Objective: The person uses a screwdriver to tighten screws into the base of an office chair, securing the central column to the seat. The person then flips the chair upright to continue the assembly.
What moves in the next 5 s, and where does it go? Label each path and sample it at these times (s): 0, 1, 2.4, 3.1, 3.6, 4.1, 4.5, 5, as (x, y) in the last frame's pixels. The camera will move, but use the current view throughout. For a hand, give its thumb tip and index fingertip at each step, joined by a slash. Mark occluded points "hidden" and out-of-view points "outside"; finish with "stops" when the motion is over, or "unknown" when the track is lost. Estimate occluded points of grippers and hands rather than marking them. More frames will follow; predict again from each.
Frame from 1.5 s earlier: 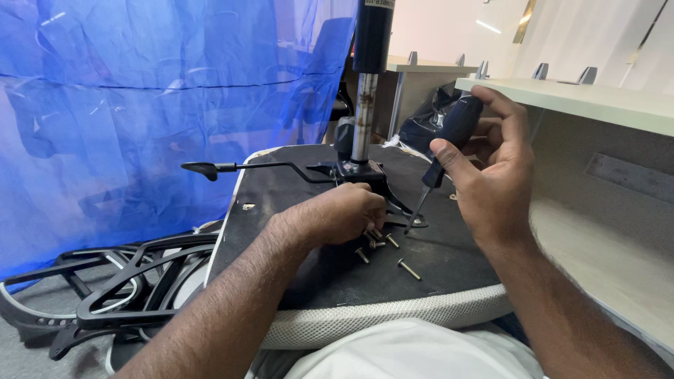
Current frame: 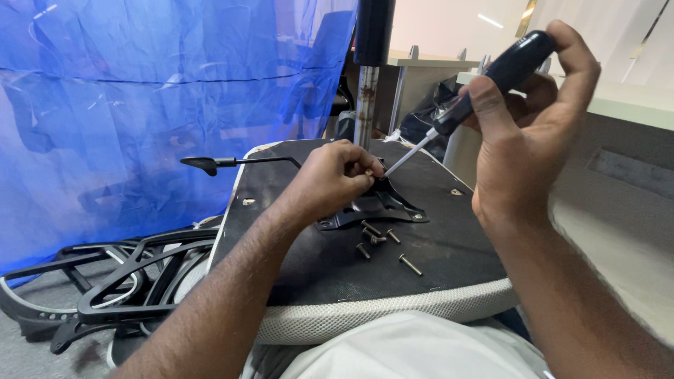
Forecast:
black-handled screwdriver: (463, 109) (350, 132) (355, 130) (352, 131) (353, 132) (357, 132) stops
metal screw: (370, 174) (334, 211) (337, 211) (337, 213) (332, 218) stops
left hand: (368, 179)/(375, 176) (332, 217)/(336, 195) (333, 216)/(339, 199) (332, 215)/(338, 199) (331, 116)/(336, 86) (353, 144)/(358, 111) (366, 135)/(349, 108) (358, 133)/(358, 128)
right hand: (471, 85)/(545, 44) (342, 107)/(367, 49) (347, 106)/(378, 46) (353, 99)/(373, 49) (351, 97)/(377, 50) (350, 95)/(384, 55) (351, 97)/(375, 47) (354, 97)/(385, 55)

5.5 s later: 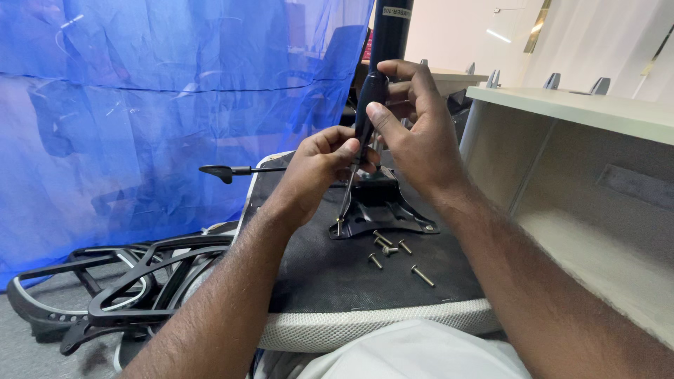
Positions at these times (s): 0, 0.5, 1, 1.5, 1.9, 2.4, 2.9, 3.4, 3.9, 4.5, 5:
black-handled screwdriver: (361, 140) (355, 140) (353, 141) (355, 136) (349, 135) (343, 140) (340, 139) (339, 142) (342, 143) (334, 136) (344, 140)
left hand: (355, 138)/(368, 143) (344, 131)/(370, 137) (334, 132)/(351, 125) (366, 141)/(344, 114) (349, 134)/(343, 116) (331, 128)/(344, 120) (331, 128)/(350, 121) (319, 125)/(332, 116) (356, 151)/(323, 94) (344, 136)/(312, 101) (340, 137)/(337, 114)
right hand: (374, 107)/(383, 69) (366, 97)/(356, 60) (349, 100)/(356, 62) (346, 104)/(362, 69) (354, 102)/(379, 65) (367, 107)/(371, 66) (359, 112)/(354, 60) (341, 115)/(342, 59) (328, 117)/(350, 65) (360, 119)/(346, 57) (365, 114)/(338, 71)

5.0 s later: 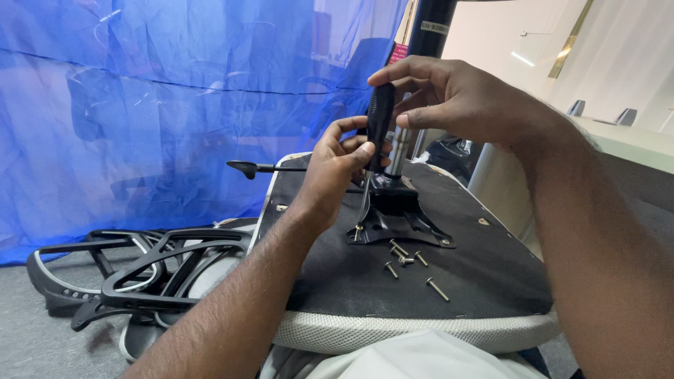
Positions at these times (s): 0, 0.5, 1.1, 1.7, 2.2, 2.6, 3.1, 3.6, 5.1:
left hand: (370, 146)/(368, 123) (370, 142)/(347, 108) (389, 152)/(359, 105) (366, 139)/(361, 118) (369, 141)/(384, 134) (369, 139)/(360, 117) (394, 162)/(374, 119) (394, 159)/(374, 125) (392, 154)/(368, 118)
right hand: (400, 126)/(377, 82) (382, 112)/(378, 82) (365, 106)/(393, 85) (437, 87)/(425, 66) (407, 121)/(397, 79) (388, 118)/(400, 81) (378, 110)/(412, 79) (416, 92)/(420, 86) (389, 117)/(405, 81)

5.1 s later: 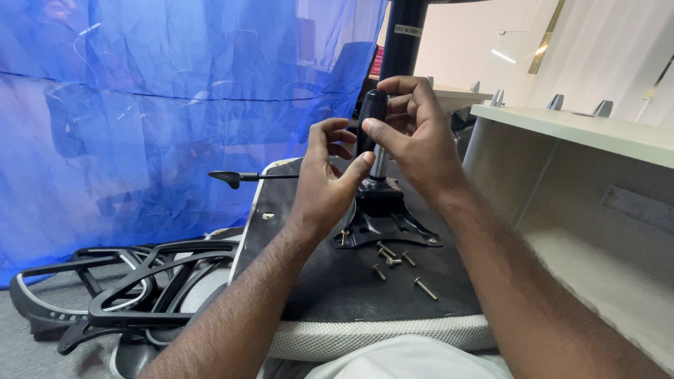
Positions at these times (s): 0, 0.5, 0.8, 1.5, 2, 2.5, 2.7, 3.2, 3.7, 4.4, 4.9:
left hand: (372, 157)/(347, 123) (372, 165)/(349, 122) (372, 162)/(346, 125) (358, 153)/(357, 133) (358, 155)/(360, 136) (368, 160)/(341, 117) (378, 164)/(345, 115) (370, 165)/(349, 122) (359, 156)/(356, 135) (354, 146)/(355, 135) (381, 167)/(354, 118)
right hand: (366, 121)/(380, 85) (353, 121)/(387, 86) (364, 113)/(398, 87) (414, 106)/(408, 93) (390, 124)/(381, 93) (367, 118)/(381, 86) (370, 125)/(389, 93) (364, 119)/(385, 95) (417, 101)/(413, 88) (383, 127)/(380, 90) (359, 121)/(386, 90)

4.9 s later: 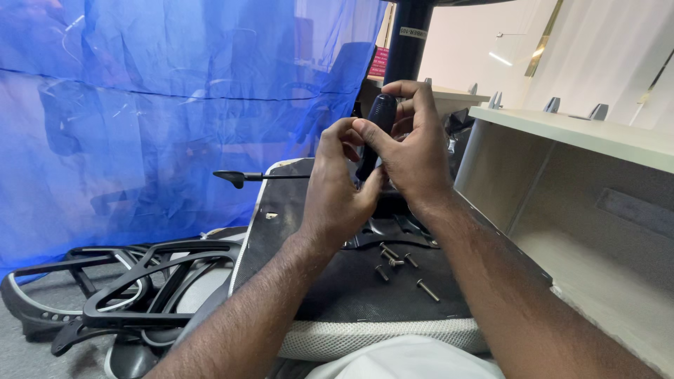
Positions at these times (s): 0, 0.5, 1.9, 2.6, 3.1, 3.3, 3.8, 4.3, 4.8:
left hand: (382, 167)/(355, 119) (378, 163)/(351, 121) (360, 151)/(341, 120) (376, 164)/(354, 121) (375, 161)/(354, 126) (370, 160)/(357, 128) (371, 160)/(368, 135) (379, 162)/(354, 121) (376, 163)/(353, 120)
right hand: (360, 121)/(387, 91) (412, 92)/(412, 89) (370, 122)/(388, 89) (357, 123)/(389, 90) (414, 97)/(424, 87) (417, 106)/(416, 85) (398, 125)/(389, 95) (374, 127)/(387, 88) (360, 125)/(379, 90)

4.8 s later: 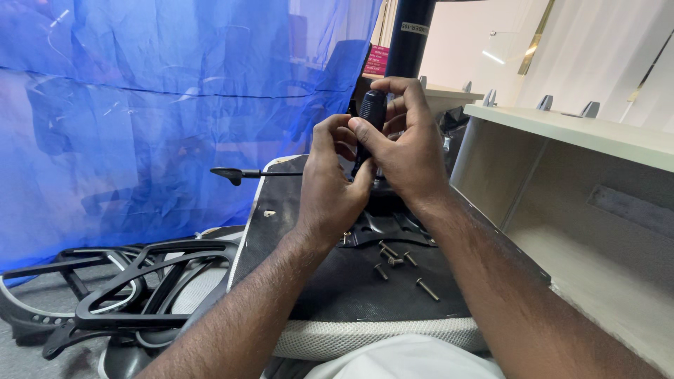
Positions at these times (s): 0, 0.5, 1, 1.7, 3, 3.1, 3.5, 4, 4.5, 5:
left hand: (372, 161)/(349, 118) (370, 158)/(347, 123) (353, 150)/(349, 124) (360, 149)/(350, 121) (360, 156)/(345, 121) (359, 155)/(348, 122) (355, 155)/(350, 127) (362, 150)/(349, 123) (374, 165)/(347, 123) (367, 157)/(347, 126)
right hand: (356, 123)/(375, 88) (390, 97)/(413, 66) (425, 86)/(421, 67) (374, 119)/(373, 88) (415, 96)/(413, 76) (414, 100)/(411, 78) (410, 111)/(403, 75) (377, 123)/(374, 93) (352, 121)/(376, 96) (402, 103)/(393, 86)

